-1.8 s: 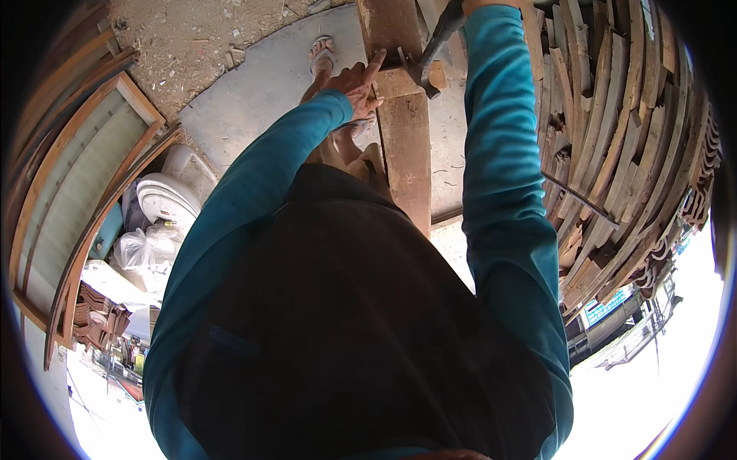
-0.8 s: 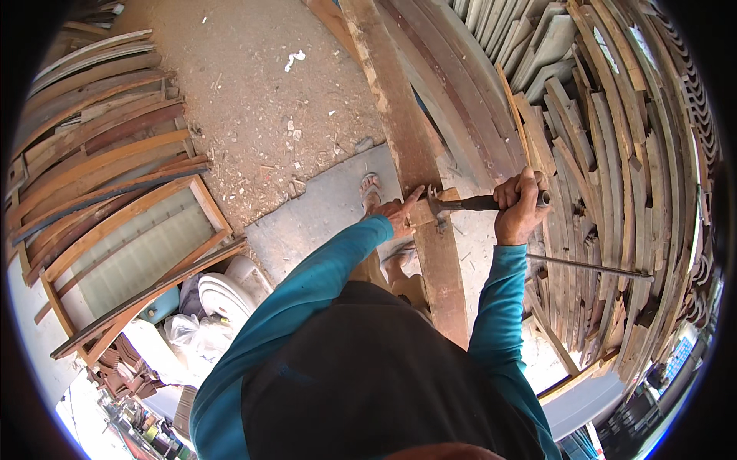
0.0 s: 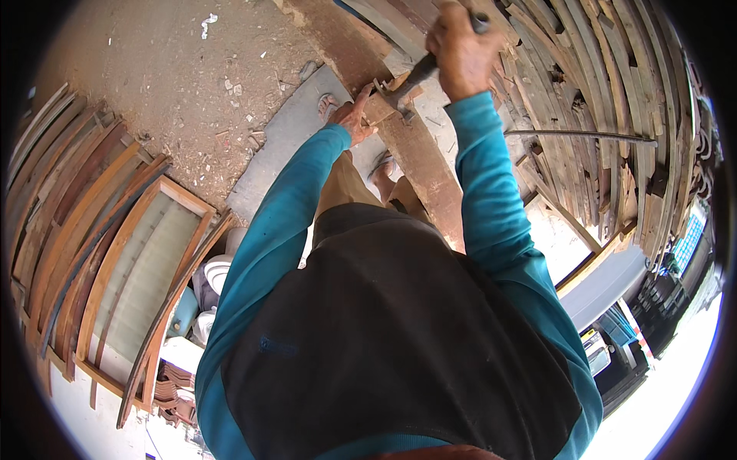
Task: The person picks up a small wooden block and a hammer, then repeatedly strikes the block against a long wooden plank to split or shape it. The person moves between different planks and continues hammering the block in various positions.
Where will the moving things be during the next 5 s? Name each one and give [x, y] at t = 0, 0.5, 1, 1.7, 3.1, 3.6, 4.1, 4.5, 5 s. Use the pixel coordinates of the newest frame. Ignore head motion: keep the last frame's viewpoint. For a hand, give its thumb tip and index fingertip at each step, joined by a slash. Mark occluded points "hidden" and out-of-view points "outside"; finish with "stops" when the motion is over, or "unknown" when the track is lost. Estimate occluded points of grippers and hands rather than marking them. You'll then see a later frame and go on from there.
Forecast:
claw hammer with dark handle: [420, 71] [476, 149] [513, 234] [460, 197] hidden hidden hidden hidden hidden
small wooden block: [382, 105] [398, 118] [470, 182] [237, 166] outside outside stops
left hand: [372, 131]/[365, 87] [373, 149]/[386, 110] [447, 200]/[467, 163] [251, 174]/[260, 178] outside/[162, 2] outside outside outside outside
right hand: [450, 10]/[455, 33] [556, 150]/[542, 164] [503, 218]/[507, 234] [443, 170]/[453, 193] unknown

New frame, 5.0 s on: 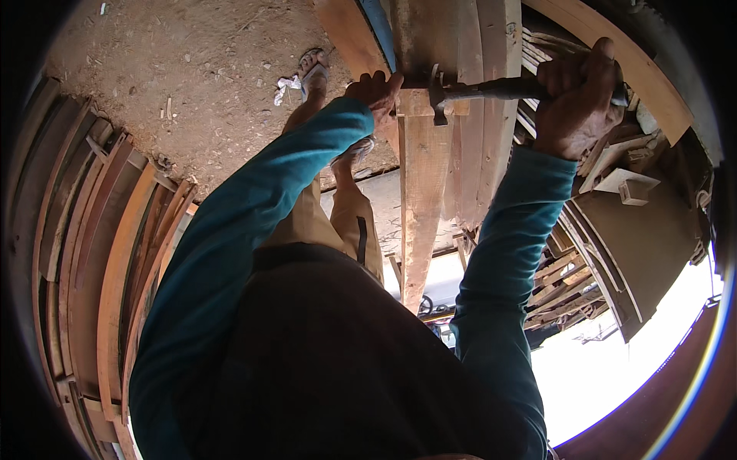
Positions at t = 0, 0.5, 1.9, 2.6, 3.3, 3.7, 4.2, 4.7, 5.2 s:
claw hammer with dark handle: [501, 89] [504, 120] [488, 187] [457, 309] [398, 291] [412, 262] [378, 198] [372, 111] [301, 110]
small wooden block: [426, 102] [426, 91] [397, 80] [420, 173] [432, 264] [173, 143] [152, 161] [106, 95] hidden
left hand: [389, 118]/[389, 84] [387, 106]/[389, 72] [381, 95]/[407, 45] [372, 190]/[416, 168] [405, 273]/[418, 248] [199, 162]/[191, 158] [163, 184]/[149, 174] [111, 125]/[102, 116] unknown
right hand: [608, 47]/[588, 74] [619, 64]/[590, 92] [555, 157]/[533, 154] [464, 311]/[457, 304] [393, 287]/[391, 292] [405, 253]/[404, 260] [357, 187]/[362, 196] [349, 84]/[356, 109] [279, 75]/[288, 104]

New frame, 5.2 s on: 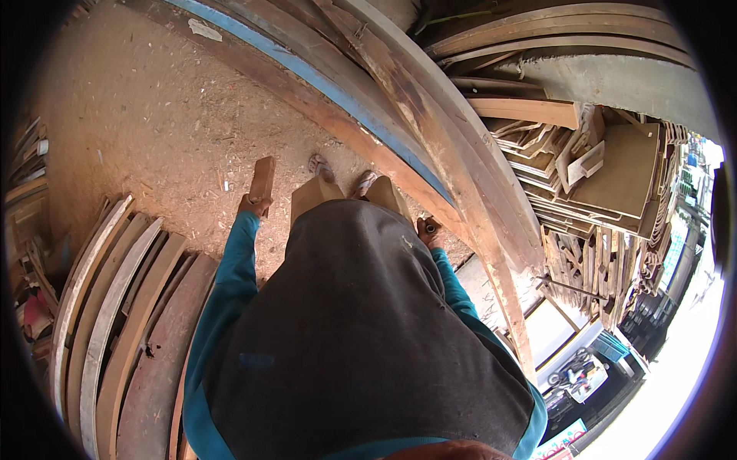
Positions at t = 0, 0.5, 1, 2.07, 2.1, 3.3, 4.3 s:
claw hammer with dark handle: [430, 228] [422, 220] [434, 189] [375, 8] [373, 7] [366, 23] [404, 29]
small wooden block: [263, 182] [273, 183] [256, 147] [370, 58] [369, 55] [371, 47] [368, 48]
left hand: [272, 201]/[258, 198] [279, 203]/[265, 201] [265, 171]/[255, 168] [367, 83]/[356, 70] [366, 80]/[355, 66] [370, 69]/[354, 62] [369, 68]/[349, 59]
right hand: [418, 218]/[422, 228] [409, 223]/[412, 226] [415, 187]/[425, 195] outside outside outside [435, 0]/[436, 14]

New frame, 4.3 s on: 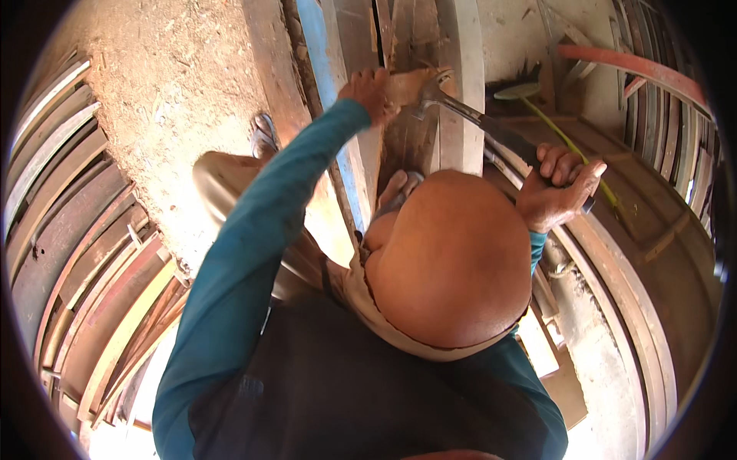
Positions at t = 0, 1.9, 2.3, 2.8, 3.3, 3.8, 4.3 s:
claw hammer with dark handle: [495, 130] [522, 85] [486, 29] [486, 17] [474, 20] [494, 27] [482, 15]
small wooden block: [412, 86] [393, 87] [411, 86] [408, 83] [411, 74] [398, 76] [410, 64]
left hand: [393, 108]/[377, 72] [236, 147]/[220, 128] [390, 104]/[395, 67] [396, 106]/[400, 68] [390, 98]/[398, 59] [384, 99]/[392, 62] [395, 88]/[399, 50]
right hand: [602, 155]/[574, 170] outside/[563, 8] outside outside outside outside outside

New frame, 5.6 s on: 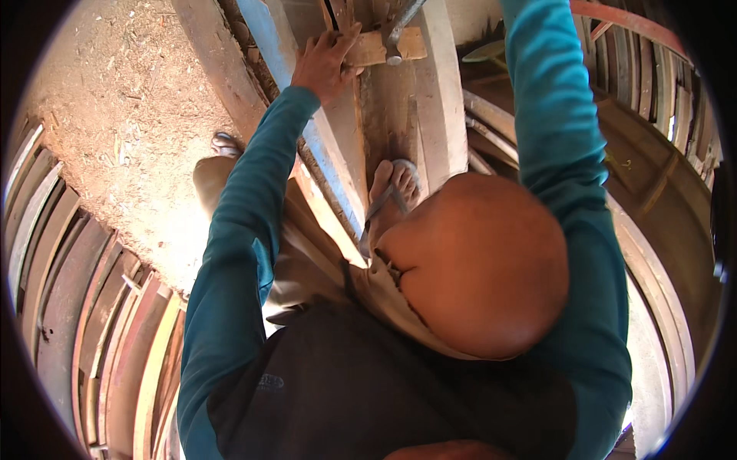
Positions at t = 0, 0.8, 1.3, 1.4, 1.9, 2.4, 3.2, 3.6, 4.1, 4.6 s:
claw hammer with dark handle: [405, 15] [399, 25] [477, 10] [449, 6] [412, 10] [400, 54] [515, 130] [533, 136] [535, 94] [457, 20]
small wooden block: [383, 46] [379, 47] [385, 25] [373, 45] [387, 41] [389, 48] [411, 50] [411, 55] [408, 77] [393, 80]
left hand: [355, 71]/[357, 28] [352, 71]/[358, 31] [353, 71]/[357, 31] [351, 64]/[351, 27] [354, 59]/[359, 21] [372, 61]/[370, 6] [374, 67]/[385, 14] [356, 71]/[367, 34] [345, 92]/[364, 55] [335, 97]/[351, 63]

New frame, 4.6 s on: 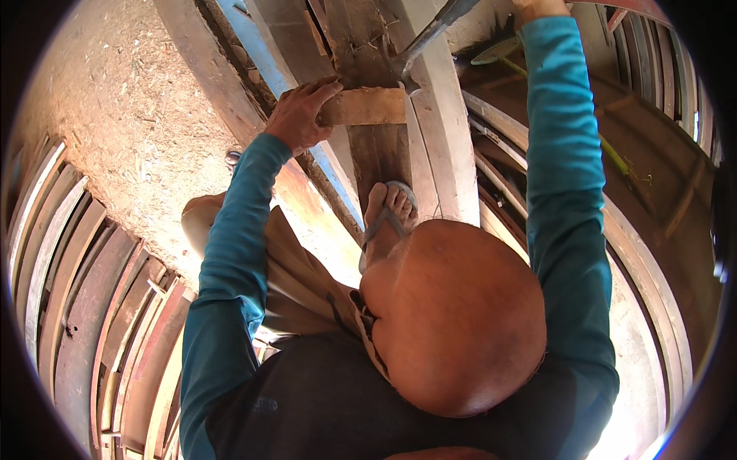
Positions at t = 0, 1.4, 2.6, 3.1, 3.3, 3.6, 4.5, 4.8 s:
claw hammer with dark handle: [438, 25] [475, 81] hidden hidden [467, 72] [446, 53] [403, 18] [407, 17]
small wooden block: [363, 107] [289, 135] [289, 130] [303, 118] [283, 139] [283, 126] [379, 71] [381, 74]
left hand: [324, 120]/[337, 84] [276, 170]/[266, 134] [275, 160]/[271, 128] [277, 156]/[271, 123] [272, 169]/[263, 138] [278, 168]/[269, 136] [353, 96]/[352, 50] [360, 93]/[350, 51]
right hand: outside [580, 92]/[557, 109] outside [595, 45]/[582, 61] [584, 44]/[569, 75] [577, 5]/[568, 34] unknown

